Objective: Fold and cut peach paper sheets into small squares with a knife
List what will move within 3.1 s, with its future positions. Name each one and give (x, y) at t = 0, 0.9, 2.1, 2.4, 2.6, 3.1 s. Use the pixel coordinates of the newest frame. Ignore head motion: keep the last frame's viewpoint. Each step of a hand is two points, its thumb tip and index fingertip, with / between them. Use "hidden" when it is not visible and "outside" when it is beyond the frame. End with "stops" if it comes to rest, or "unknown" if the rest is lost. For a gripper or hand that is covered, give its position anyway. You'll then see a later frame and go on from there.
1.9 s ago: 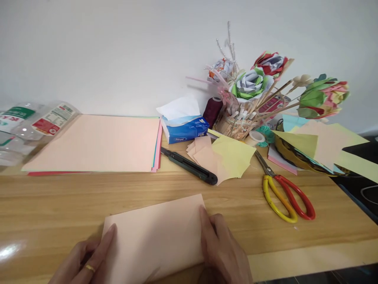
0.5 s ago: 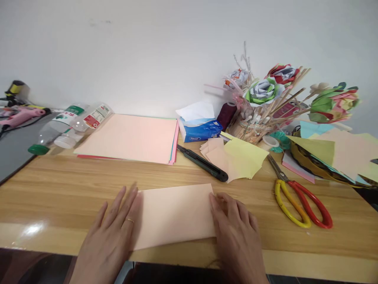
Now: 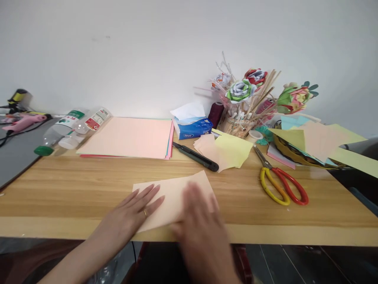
folded peach paper: (175, 201) (172, 202) (170, 200) (178, 196) (166, 240) (179, 244)
left hand: (144, 211)/(163, 199) (133, 209)/(159, 191) (117, 260)/(131, 235) (127, 258)/(131, 242) (173, 265)/(186, 246) (159, 239)/(171, 226)
right hand: (171, 219)/(180, 192) (199, 245)/(209, 200) (202, 226)/(207, 198) (204, 231)/(214, 206) (220, 258)/(211, 248) (214, 246)/(209, 228)

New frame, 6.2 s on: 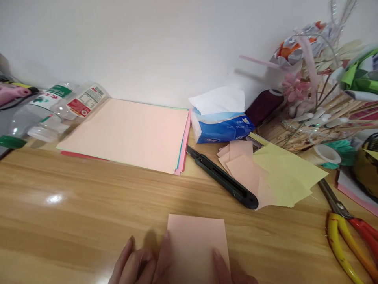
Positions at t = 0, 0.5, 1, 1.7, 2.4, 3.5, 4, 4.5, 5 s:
folded peach paper: hidden hidden (197, 255) (204, 246) (202, 251) outside (154, 229) (151, 235) (155, 241)
dark green utility knife: (223, 178) (223, 178) (223, 178) (223, 178) (223, 178) (223, 178) (214, 174) (244, 215) outside

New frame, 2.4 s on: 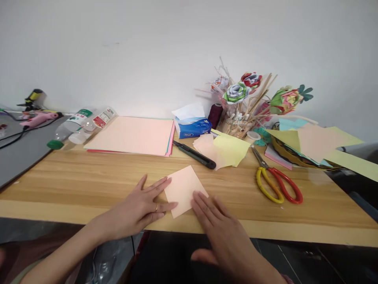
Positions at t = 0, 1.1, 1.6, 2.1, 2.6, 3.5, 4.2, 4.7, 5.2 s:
folded peach paper: (185, 190) (182, 195) (156, 185) (154, 186) (157, 187) stops
dark green utility knife: (195, 155) (195, 155) (191, 153) (206, 167) (219, 247) (208, 239) (203, 226) (200, 223) (199, 217)
left hand: (161, 212)/(177, 204) (175, 215)/(186, 210) (167, 192)/(167, 175) (167, 208)/(172, 178) (170, 202)/(177, 183) (173, 191)/(177, 182) (174, 196)/(177, 174) (174, 196)/(177, 174) (174, 194)/(174, 172)
right hand: (192, 261)/(191, 203) (204, 245)/(202, 200) (191, 163)/(192, 153) (218, 179)/(208, 168) (227, 271)/(208, 224) (217, 258)/(199, 217) (213, 244)/(201, 217) (209, 241)/(199, 213) (207, 231)/(197, 205)

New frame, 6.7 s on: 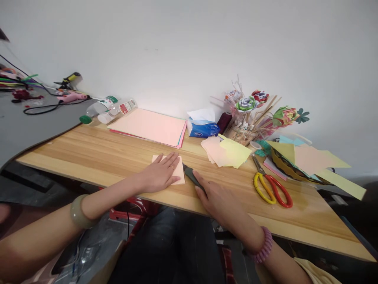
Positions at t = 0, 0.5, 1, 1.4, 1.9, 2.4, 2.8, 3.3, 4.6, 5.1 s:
folded peach paper: (168, 170) (168, 169) (168, 169) (174, 171) (175, 174) stops
dark green utility knife: (196, 180) (195, 174) (198, 165) (219, 180) (221, 222) (209, 230) (210, 230) (208, 226) (206, 211) (206, 200)
right hand: (198, 187)/(195, 171) (197, 181)/(193, 166) (200, 171)/(198, 158) (220, 187)/(218, 169) (227, 232)/(217, 204) (218, 244)/(206, 215) (219, 241)/(207, 214) (215, 240)/(207, 211) (213, 222)/(206, 199) (211, 209)/(206, 189)

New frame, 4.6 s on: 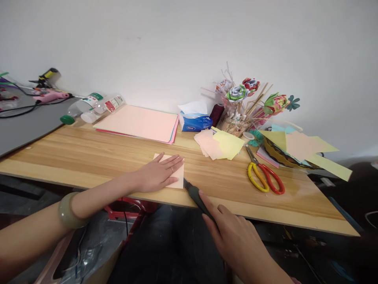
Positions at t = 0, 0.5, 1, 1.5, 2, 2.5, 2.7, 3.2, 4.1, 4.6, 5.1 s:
dark green utility knife: (201, 204) (200, 194) (199, 184) (200, 181) (199, 182) (204, 175) (210, 173) (218, 197) (205, 218) (202, 220) (201, 216)
right hand: (208, 215)/(201, 193) (206, 203)/(200, 183) (204, 193)/(200, 175) (203, 188)/(200, 171) (203, 189)/(199, 172) (207, 180)/(204, 165) (211, 179)/(209, 164) (219, 205)/(213, 182) (214, 230)/(201, 205) (209, 231)/(200, 205) (208, 230)/(200, 204)

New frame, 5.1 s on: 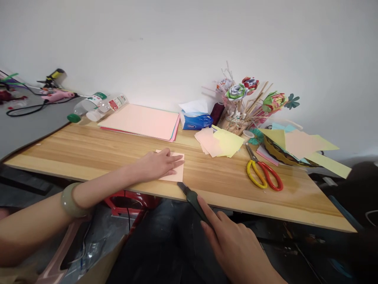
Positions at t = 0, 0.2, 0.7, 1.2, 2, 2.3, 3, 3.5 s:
dark green utility knife: (200, 209) (200, 209) (200, 208) (201, 199) (201, 177) (202, 169) (235, 174) (239, 181)
right hand: (207, 222)/(199, 198) (207, 222)/(199, 197) (207, 222)/(199, 197) (204, 210)/(198, 187) (201, 185)/(199, 168) (202, 176)/(200, 161) (233, 178)/(237, 168) (178, 158)/(181, 148)

